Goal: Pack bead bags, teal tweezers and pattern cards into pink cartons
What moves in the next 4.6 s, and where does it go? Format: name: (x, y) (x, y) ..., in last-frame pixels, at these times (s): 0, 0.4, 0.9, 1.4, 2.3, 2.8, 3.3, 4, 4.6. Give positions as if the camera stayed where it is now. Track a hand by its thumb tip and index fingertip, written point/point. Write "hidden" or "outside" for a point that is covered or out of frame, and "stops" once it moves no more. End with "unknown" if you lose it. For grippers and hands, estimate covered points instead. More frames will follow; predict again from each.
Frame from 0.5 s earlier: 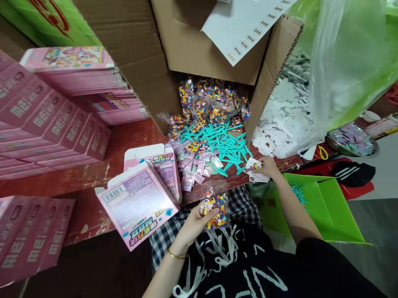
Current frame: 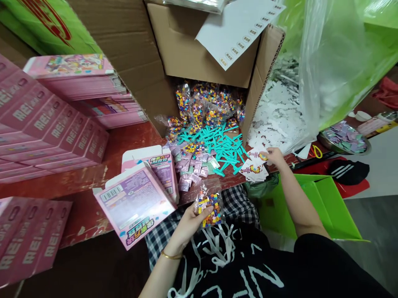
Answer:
pink carton: (134, 204) (134, 204) (134, 204) (134, 204) (134, 204) (138, 210) (154, 253) (186, 252) (187, 252)
bag of colourful beads: (210, 208) (208, 200) (210, 194) (198, 210) hidden hidden hidden hidden hidden
white pattern card: (258, 156) (262, 150) (233, 168) (196, 187) (173, 194) (121, 173) (110, 231) hidden hidden
teal tweezers: hidden hidden hidden hidden (181, 185) (126, 167) (127, 217) hidden hidden
left hand: (214, 207)/(214, 204) (211, 198)/(213, 200) (206, 194)/(208, 187) (199, 197)/(194, 189) (175, 210)/(167, 189) (147, 213)/(104, 213) (146, 244)/(105, 236) (169, 231)/(162, 229) (160, 231)/(164, 232)
right hand: (260, 153)/(264, 155) (260, 152)/(265, 146) (235, 167)/(239, 161) (218, 144)/(215, 146) (173, 192)/(170, 170) (114, 173)/(117, 163) (117, 222)/(124, 222) (190, 218)/(196, 204) (181, 215)/(178, 213)

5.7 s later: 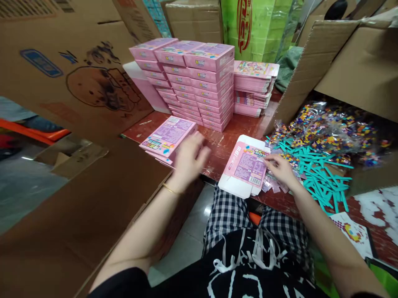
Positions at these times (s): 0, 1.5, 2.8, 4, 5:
pink carton: (246, 166) hidden (272, 230) (275, 222) hidden
right hand: (263, 162)/(262, 160) (319, 221)/(335, 196) (296, 215)/(290, 208) (303, 177)/(306, 176) (296, 157)/(300, 162)

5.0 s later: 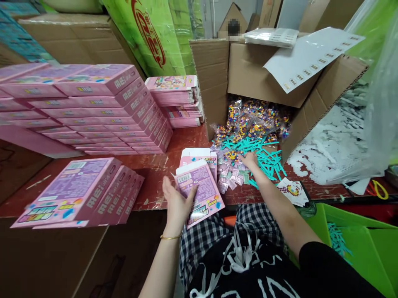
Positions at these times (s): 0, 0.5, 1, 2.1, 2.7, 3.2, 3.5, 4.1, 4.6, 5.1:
pink carton: hidden (199, 190) (199, 190) (199, 190) (199, 190) (199, 190) (199, 190) (199, 190) (198, 195) (202, 202)
bag of colourful beads: (233, 155) (246, 194) (253, 215) (247, 205) (246, 194) hidden hidden hidden hidden hidden
white pattern card: hidden hidden (289, 185) (325, 152) (320, 165) (248, 192) (246, 192) (249, 200) (192, 151) (191, 168)
teal tweezers: hidden hidden hidden hidden hidden hidden hidden (247, 194) (193, 146) (196, 163)
right hand: (238, 151)/(243, 154) (251, 192)/(252, 188) (289, 186)/(299, 183) (324, 150)/(326, 155) (319, 159)/(319, 160) (259, 173)/(258, 168) (253, 160)/(246, 154) (244, 189)/(244, 175) (193, 145)/(198, 138) (193, 162)/(194, 155)

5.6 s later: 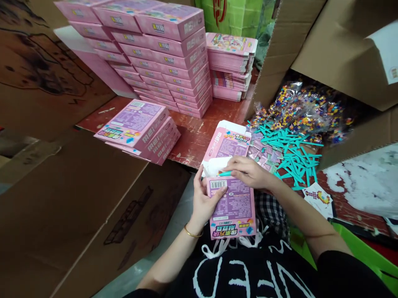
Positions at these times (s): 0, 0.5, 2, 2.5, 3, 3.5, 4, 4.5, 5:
pink carton: (231, 205) (241, 219) (241, 217) (117, 105) (120, 112) stops
pink carton: (228, 144) (228, 144) (228, 144) (228, 144) (230, 152) (241, 191) (253, 196) (252, 206) (254, 214)
teal tweezers: (226, 174) (246, 190) hidden hidden hidden hidden hidden hidden hidden
left hand: (226, 187)/(204, 165) (237, 203)/(228, 186) (243, 207)/(228, 183) (85, 92)/(93, 95) (215, 163)/(208, 147) (236, 192)/(238, 185) (255, 184)/(247, 162) (263, 179)/(255, 174) (266, 195)/(256, 183)
right hand: (231, 174)/(223, 167) (255, 198)/(258, 192) (254, 207)/(250, 194) (243, 179)/(241, 177) (231, 135)/(235, 131) (248, 168)/(256, 158) (272, 191)/(281, 170) (273, 180)/(272, 183) (276, 196)/(277, 194)

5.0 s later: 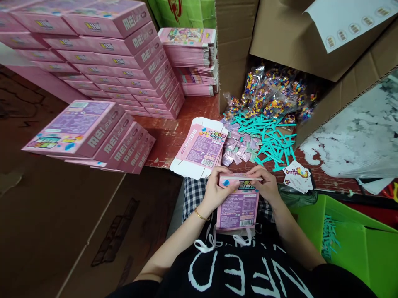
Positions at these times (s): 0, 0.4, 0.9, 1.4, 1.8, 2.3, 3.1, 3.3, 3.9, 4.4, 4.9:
pink carton: (238, 203) (241, 204) (230, 167) (237, 186) (191, 155) (194, 152) (195, 153) (197, 162) (219, 163) (189, 154) (175, 162)
small pink sachet: hidden hidden hidden hidden hidden (250, 142) (253, 140) (250, 142) (242, 129) hidden hidden
left hand: (238, 181)/(229, 172) (240, 182)/(235, 178) (206, 163)/(196, 158) (223, 194)/(216, 178) (190, 149)/(180, 143) (195, 148)/(181, 141) (193, 149)/(181, 142) (198, 167)/(176, 155) (216, 158)/(204, 142) (185, 147)/(174, 142) (171, 158)/(160, 151)
right hand: (249, 180)/(250, 178) (255, 174)/(250, 173) (270, 191)/(265, 174) (261, 165)/(254, 167) (254, 148)/(253, 144) (253, 140)/(252, 134) (251, 140)/(253, 135) (252, 145)/(250, 142) (242, 124)/(239, 124) (252, 149)/(251, 149) (220, 185)/(217, 181)

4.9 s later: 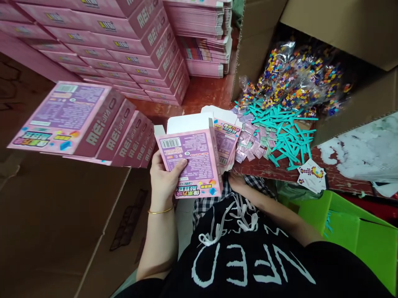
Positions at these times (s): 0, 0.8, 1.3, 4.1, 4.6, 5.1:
pink carton: (190, 162) (224, 185) (211, 141) (215, 140) stops
small pink sachet: (225, 175) (275, 164) hidden hidden hidden hidden
bag of colourful beads: hidden hidden (314, 88) (263, 172) (263, 182) hidden
left hand: (186, 158)/(170, 148) (221, 188)/(209, 164) (211, 139)/(194, 125) (267, 170)/(263, 163) (273, 175)/(264, 165) (266, 168)/(258, 161)
right hand: (229, 179)/(226, 174) (274, 168)/(270, 157) (304, 86)/(312, 81) unknown

